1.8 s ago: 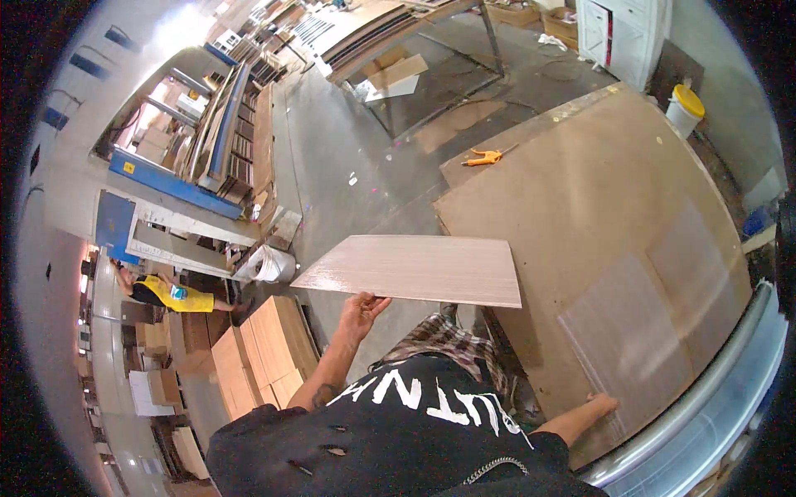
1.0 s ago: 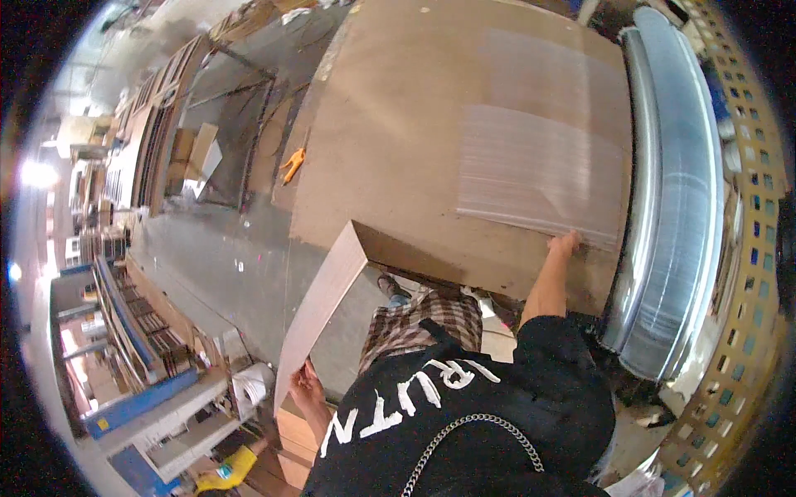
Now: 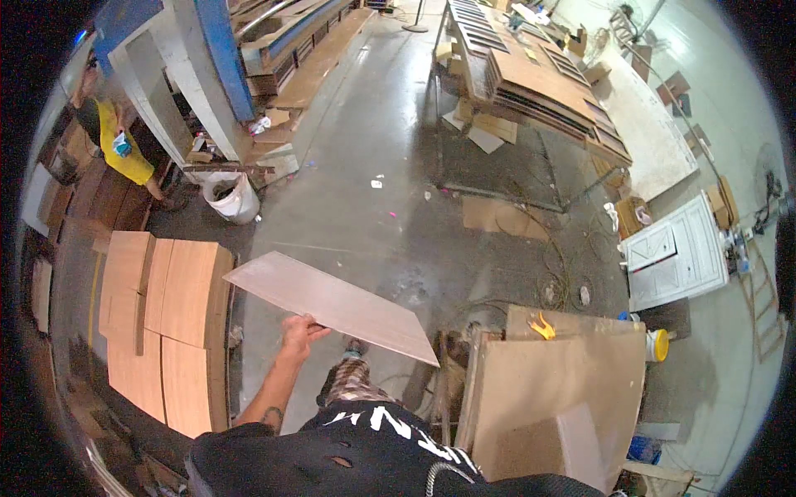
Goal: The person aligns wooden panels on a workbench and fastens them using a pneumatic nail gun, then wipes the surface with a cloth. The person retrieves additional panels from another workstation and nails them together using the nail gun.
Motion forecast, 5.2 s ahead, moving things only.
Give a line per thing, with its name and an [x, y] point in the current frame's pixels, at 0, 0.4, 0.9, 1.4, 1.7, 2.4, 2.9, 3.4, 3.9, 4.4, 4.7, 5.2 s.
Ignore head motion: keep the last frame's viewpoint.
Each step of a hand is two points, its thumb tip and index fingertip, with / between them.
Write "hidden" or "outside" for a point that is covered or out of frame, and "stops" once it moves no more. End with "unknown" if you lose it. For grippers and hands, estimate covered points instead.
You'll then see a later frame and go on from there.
thin wooden veneer panel: [333, 302] [288, 221] [323, 138] [344, 93] [354, 70] [380, 31] [402, 3] [465, 14] outside [466, 31] stops
thin wooden veneer panel: [581, 445] [602, 272] [546, 125] [526, 63] [523, 59] [510, 25] [485, 53] stops
left hand: [311, 316]/[318, 316] [274, 240]/[278, 241] [292, 144]/[293, 144] [325, 87]/[327, 88] [338, 61]/[340, 62] [364, 22]/[366, 24] outside outside [413, 2]/[413, 7] [419, 4]/[418, 9] [434, 14]/[433, 19] [422, 51]/[419, 51]
right hand: [582, 480]/[588, 478] [609, 336]/[609, 330] [570, 166]/[576, 166] [532, 65]/[544, 68] [516, 58]/[526, 55] [486, 26]/[491, 17] [405, 20]/[409, 25] outside outside [421, 19]/[434, 22] [406, 27]/[408, 35] [379, 41]/[368, 52]

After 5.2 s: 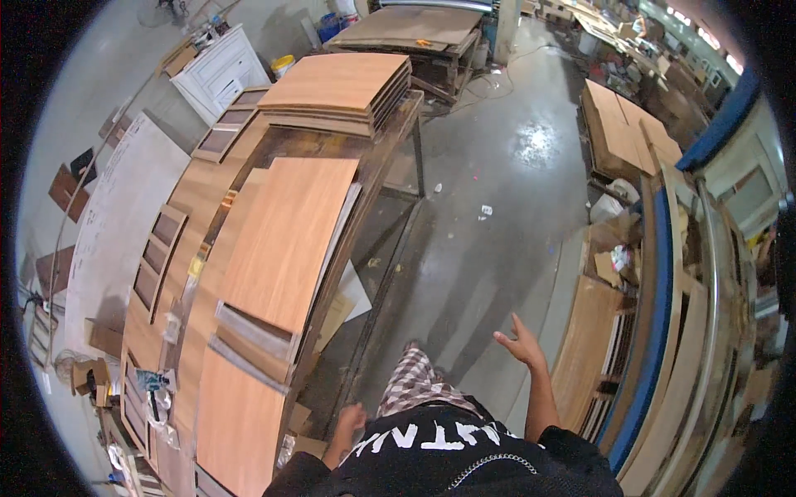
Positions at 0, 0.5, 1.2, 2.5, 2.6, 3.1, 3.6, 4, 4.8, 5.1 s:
left hand: [357, 405]/[361, 411] [395, 238]/[399, 244] [410, 43]/[404, 49] [356, 17]/[358, 21] [360, 20]/[362, 25] [384, 31]/[382, 33] [373, 27]/[374, 31] [376, 20]/[378, 23] [412, 18]/[418, 23] [440, 11]/[447, 17]
right hand: [494, 336]/[515, 314] [527, 259]/[530, 272] [491, 86]/[494, 94] [411, 61]/[406, 63] [410, 62]/[406, 64] [416, 30]/[425, 27] [412, 25]/[415, 29] [408, 17]/[410, 18] [382, 18]/[389, 20] [388, 24]/[395, 26]

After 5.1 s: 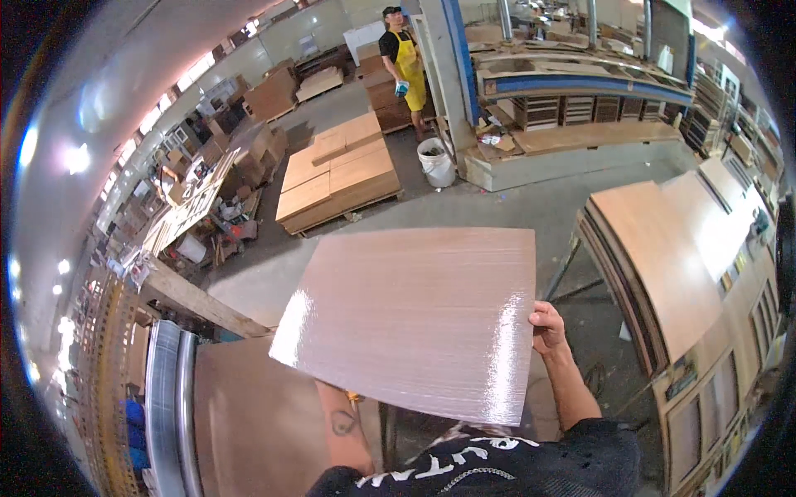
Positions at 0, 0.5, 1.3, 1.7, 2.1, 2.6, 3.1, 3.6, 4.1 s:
thin wooden veneer panel: [410, 317] [503, 200] [549, 115] [577, 89] [617, 74] [665, 100] [717, 147] [738, 177] [755, 158]
left hand: [298, 346]/[314, 330] [342, 216]/[362, 201] [469, 151]/[483, 152] [522, 100]/[534, 102] [577, 76]/[584, 78] [637, 89]/[645, 96] [648, 126]/[651, 136] [652, 124]/[652, 132] [699, 130]/[700, 137]
right hand: [531, 319]/[516, 314] [626, 246]/[605, 226] [651, 197]/[642, 169] [641, 159]/[635, 136] [665, 129]/[663, 116] [679, 134]/[687, 138] [707, 146]/[715, 154] [729, 169]/[733, 174] [739, 153]/[746, 156]

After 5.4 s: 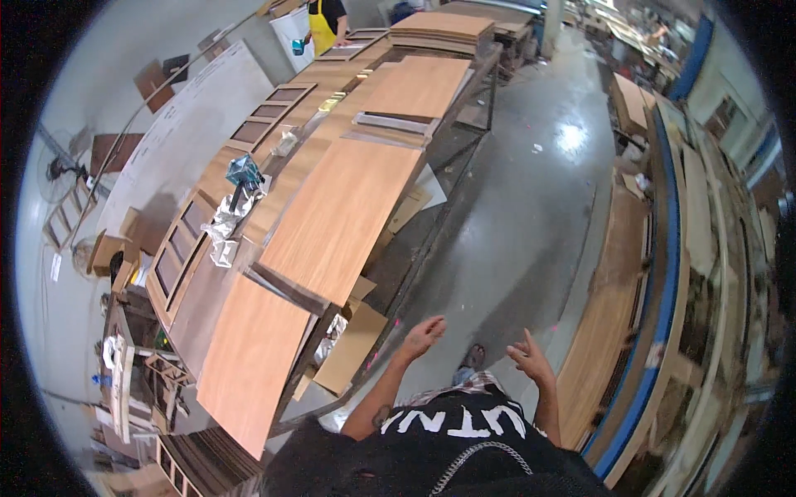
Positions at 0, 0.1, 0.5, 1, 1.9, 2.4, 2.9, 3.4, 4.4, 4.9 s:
left hand: [437, 321]/[440, 316] [464, 306]/[457, 299] [470, 243]/[461, 246] [505, 117]/[502, 121] [506, 86]/[501, 93] [529, 116]/[532, 122] [524, 90]/[526, 93] [524, 72]/[524, 71] [520, 67]/[516, 65] [552, 90]/[552, 88]
right hand: [511, 350]/[528, 331] [536, 323]/[547, 310] [564, 211]/[561, 221] [579, 182]/[578, 199] [496, 60]/[503, 66] [502, 71]/[505, 72] [461, 40]/[467, 42] [397, 44]/[392, 47] [415, 32]/[404, 31] [487, 65]/[483, 68]

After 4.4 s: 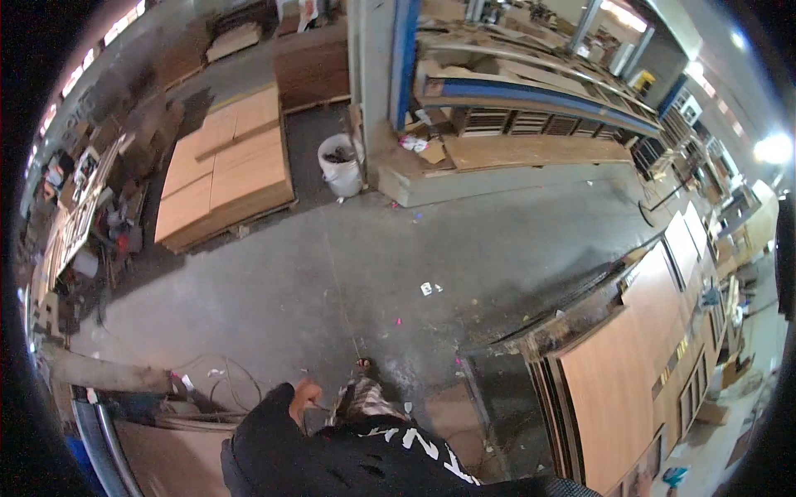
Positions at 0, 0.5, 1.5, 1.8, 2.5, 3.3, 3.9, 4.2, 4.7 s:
thin wooden veneer panel: [650, 288] [650, 288] [650, 288] [650, 288] [650, 288] [650, 288] [651, 303] stops
yellow pneumatic nail gun: hidden hidden [630, 158] [654, 161] [681, 200] [610, 341] [617, 335] stops
left hand: [324, 385]/[324, 393] [379, 290]/[373, 293] [565, 149]/[562, 155] [632, 159]/[646, 153] [681, 184]/[683, 204] [642, 221]/[637, 221] [652, 267]/[654, 268] [654, 273]/[657, 274] [656, 275]/[660, 275]
right hand: [606, 457]/[614, 466] [413, 420]/[414, 426] [630, 172]/[629, 170] [651, 174]/[656, 176] [673, 198]/[674, 204] [616, 340]/[607, 350] [614, 323]/[610, 335] [617, 325]/[611, 333] [606, 327]/[597, 334]

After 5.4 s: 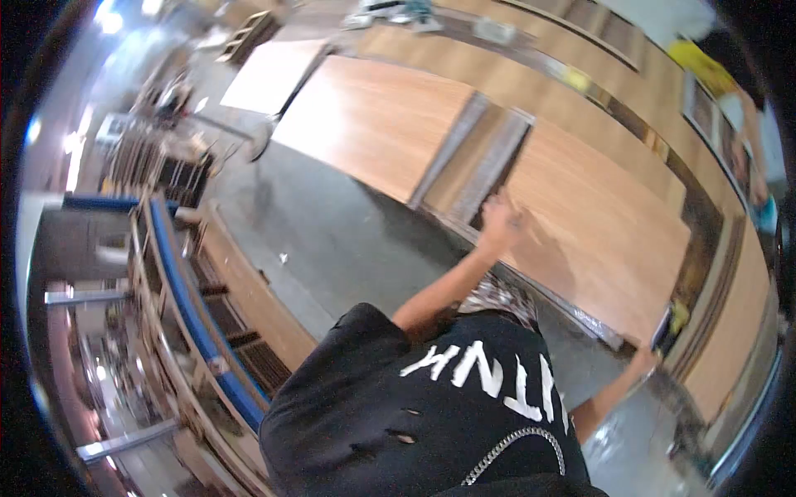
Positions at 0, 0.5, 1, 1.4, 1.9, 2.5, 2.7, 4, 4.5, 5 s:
thin wooden veneer panel: [591, 224] [586, 225] [597, 225] [591, 224] [571, 212] [563, 208] [564, 216] [568, 244] [585, 245] [599, 240]
left hand: [535, 214]/[521, 201] [514, 198]/[497, 182] [522, 199]/[508, 185] [534, 187]/[505, 167] [490, 196]/[469, 175] [448, 227]/[450, 218] [446, 229]/[449, 217] [436, 211]/[436, 204] [441, 221]/[439, 216] [435, 214]/[434, 214]
right hand: [652, 357]/[661, 364] [640, 335]/[644, 337] [645, 339]/[641, 348] [658, 321]/[650, 334] [633, 326]/[634, 332] [629, 332]/[636, 329] [628, 332]/[636, 327] [618, 338]/[628, 336] [621, 348]/[628, 346] [617, 341]/[620, 342]

